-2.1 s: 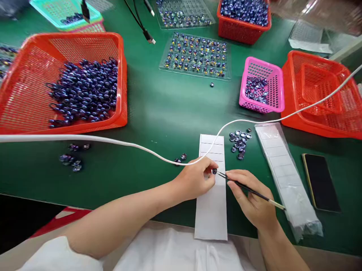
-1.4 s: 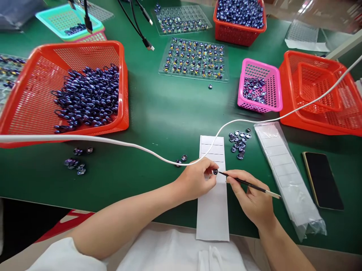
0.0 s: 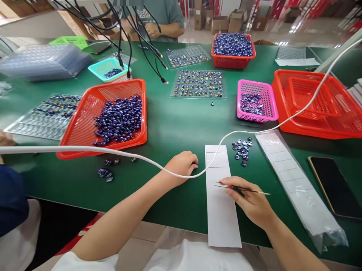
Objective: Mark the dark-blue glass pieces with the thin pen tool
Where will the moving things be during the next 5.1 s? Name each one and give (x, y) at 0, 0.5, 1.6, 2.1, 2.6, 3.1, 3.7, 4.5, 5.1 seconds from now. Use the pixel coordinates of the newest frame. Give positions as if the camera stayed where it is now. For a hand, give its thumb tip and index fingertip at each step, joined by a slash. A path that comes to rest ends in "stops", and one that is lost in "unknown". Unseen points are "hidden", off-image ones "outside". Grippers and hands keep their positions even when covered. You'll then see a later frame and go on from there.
thin black tweezers: (242, 189) (245, 175) (238, 175) (262, 181) (263, 180) (255, 182) (252, 181) (253, 185) (250, 184)
white lined backing sheet: (221, 196) (232, 200) stops
left hand: (195, 164)/(197, 167) (201, 172)/(212, 173) (199, 176)/(210, 174) (212, 172)/(215, 174) (221, 178)/(223, 172) (222, 181)/(224, 173) stops
right hand: (227, 190)/(222, 185) (232, 175)/(232, 173) (225, 175)/(225, 175) (247, 180)/(244, 177) (246, 176)/(245, 174) (239, 178)/(237, 177) (236, 179)/(235, 178) (238, 183)/(234, 178) (235, 181)/(232, 179)

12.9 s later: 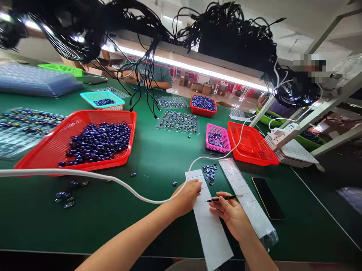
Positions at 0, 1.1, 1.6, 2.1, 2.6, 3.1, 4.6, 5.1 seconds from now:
thin black tweezers: (224, 199) (223, 188) (223, 189) (223, 189) (224, 188) (224, 188) (218, 188) (218, 188)
left hand: (197, 193)/(200, 195) (195, 204)/(203, 202) (194, 204)/(199, 206) (192, 207)/(199, 206) (195, 203)/(198, 207) (196, 200)/(200, 204) (204, 198)/(205, 193) (204, 194)/(203, 195)
right hand: (221, 195)/(218, 192) (217, 187)/(217, 186) (216, 187)/(216, 189) (216, 187)/(216, 188) (215, 187)/(215, 189) (218, 185)/(218, 187) (217, 187)/(214, 187) (216, 188)/(214, 188)

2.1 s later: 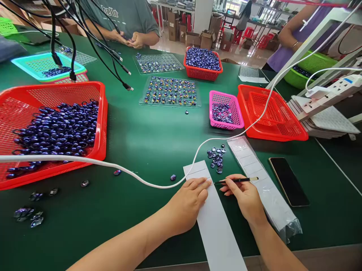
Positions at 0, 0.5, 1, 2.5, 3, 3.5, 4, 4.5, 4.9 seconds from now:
thin black tweezers: (236, 181) (237, 180) (239, 180) (232, 188) (233, 189) (239, 189) stops
left hand: (198, 202)/(206, 199) (201, 199)/(205, 202) (202, 197)/(207, 200) (213, 197)/(214, 188) (213, 198)/(211, 193) (212, 202)/(212, 194) (205, 193)/(209, 186) stops
right hand: (227, 179)/(226, 178) (226, 180)/(225, 179) (231, 178)/(229, 178) (231, 187)/(227, 185) (230, 189)/(226, 188) (233, 189)/(230, 187) (225, 189)/(225, 186) (224, 190)/(222, 187) (223, 190)/(222, 187)

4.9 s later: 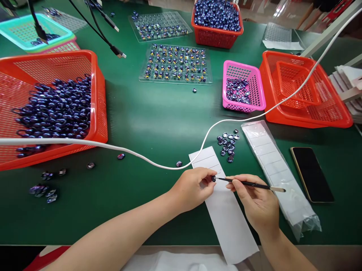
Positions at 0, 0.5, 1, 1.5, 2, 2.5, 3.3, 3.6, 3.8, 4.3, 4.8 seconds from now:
thin black tweezers: (251, 184) (250, 184) (248, 187) (249, 185) (248, 184) (256, 184) (250, 185) (253, 181) (254, 180) (263, 182) (243, 171)
dark-blue glass piece: (213, 178) (213, 179) (213, 178) (212, 177) (213, 178) (202, 172) (102, 147) stops
dark-blue glass piece: (179, 163) (179, 163) (179, 163) (179, 163) (179, 163) (179, 163) (182, 165) (187, 167) (191, 168) (200, 171) hidden
left hand: (213, 183)/(218, 175) (213, 184)/(218, 177) (213, 183)/(218, 176) (212, 182)/(217, 174) (212, 183)/(217, 176) (199, 181)/(207, 170) (179, 167)/(183, 168) (199, 174)/(204, 176) (201, 175)/(206, 177) (198, 175)/(201, 171) (154, 164)/(162, 159)
right hand: (235, 182)/(233, 179) (234, 183)/(233, 178) (233, 186)/(229, 179) (234, 184)/(230, 179) (233, 183)/(229, 179) (239, 182)/(237, 177) (236, 183)/(233, 179) (238, 180)/(236, 175) (239, 178)/(237, 173) (243, 180)/(239, 174) (230, 171)/(229, 167)

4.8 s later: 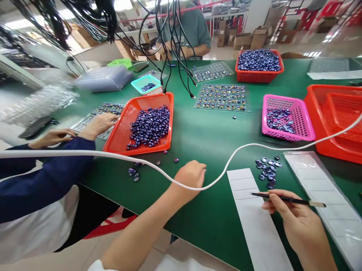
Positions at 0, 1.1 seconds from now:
left hand: (202, 171)/(207, 169) (212, 189)/(212, 193)

